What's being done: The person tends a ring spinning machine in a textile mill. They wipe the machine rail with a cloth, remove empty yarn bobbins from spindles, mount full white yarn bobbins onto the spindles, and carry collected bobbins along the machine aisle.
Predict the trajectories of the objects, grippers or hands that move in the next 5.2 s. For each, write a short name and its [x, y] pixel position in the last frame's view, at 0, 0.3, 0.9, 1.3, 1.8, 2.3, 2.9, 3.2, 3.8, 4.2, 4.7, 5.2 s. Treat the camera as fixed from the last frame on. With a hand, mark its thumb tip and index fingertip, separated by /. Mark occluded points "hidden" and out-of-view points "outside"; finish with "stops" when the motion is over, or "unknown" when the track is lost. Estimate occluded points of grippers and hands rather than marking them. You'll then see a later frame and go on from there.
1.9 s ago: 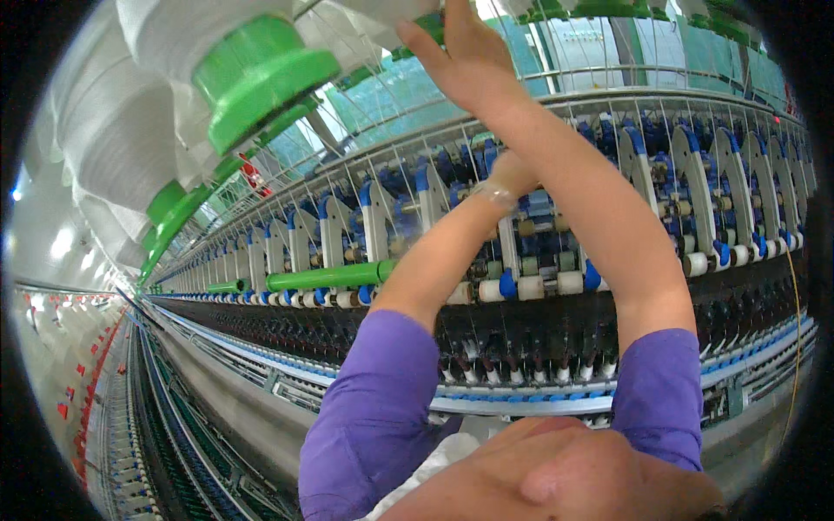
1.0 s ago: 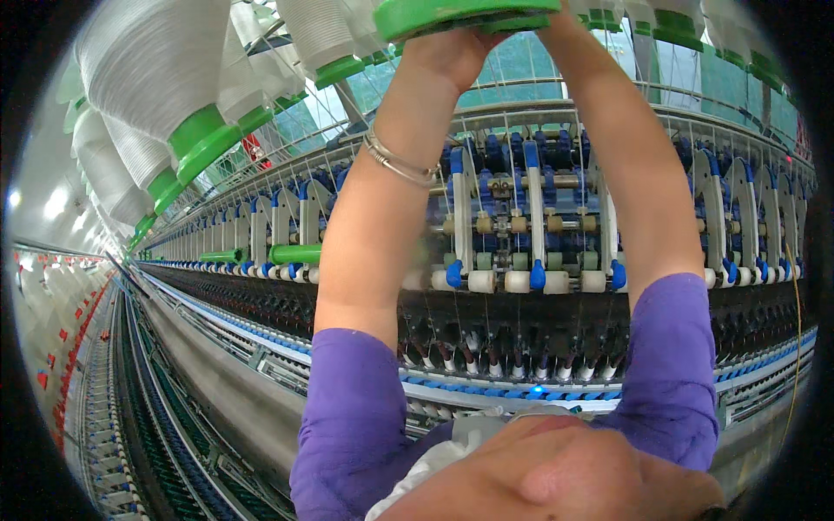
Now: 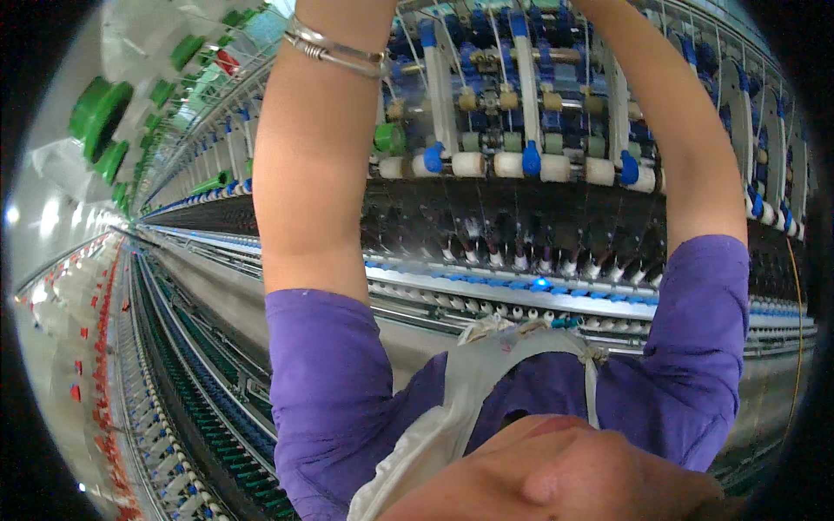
maroon spindle bobbin with white yarn: hidden hidden hidden hidden hidden [551, 258] [541, 253] [548, 240] [548, 295] [546, 315] [461, 311] [392, 305]
right hand: outside [554, 0]/[563, 5] [530, 28]/[546, 47] [542, 42]/[562, 61] [556, 71]/[566, 84] unknown

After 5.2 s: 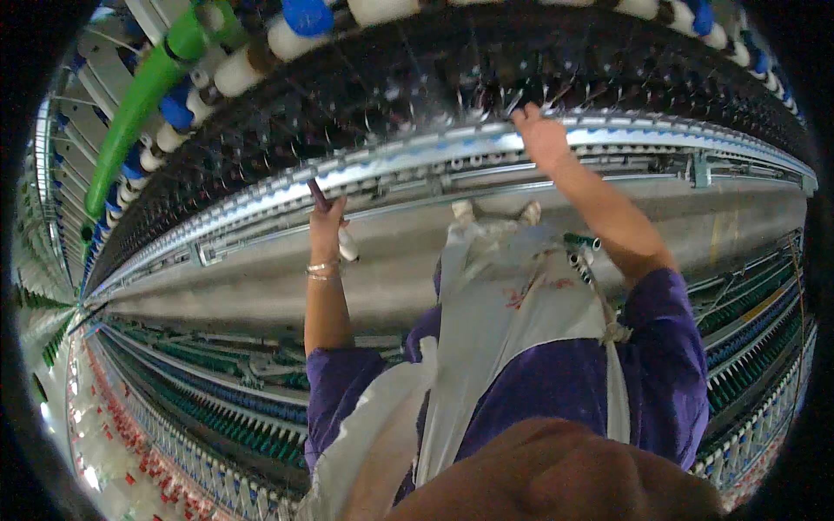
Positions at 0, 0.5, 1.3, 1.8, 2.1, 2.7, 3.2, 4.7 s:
maroon spindle bobbin with white yarn: [332, 221] [439, 172] [522, 84] hidden hidden hidden hidden hidden
left hand: [338, 196]/[339, 205] [463, 171]/[455, 160] [534, 86]/[521, 74] [562, 117]/[561, 94] [551, 44]/[552, 39] [486, 25]/[503, 21] [523, 165]/[512, 160] [781, 163]/[780, 161]
right hand: [529, 125]/[522, 112] [558, 103]/[564, 125] [593, 38]/[552, 63] [594, 77]/[586, 82] unknown

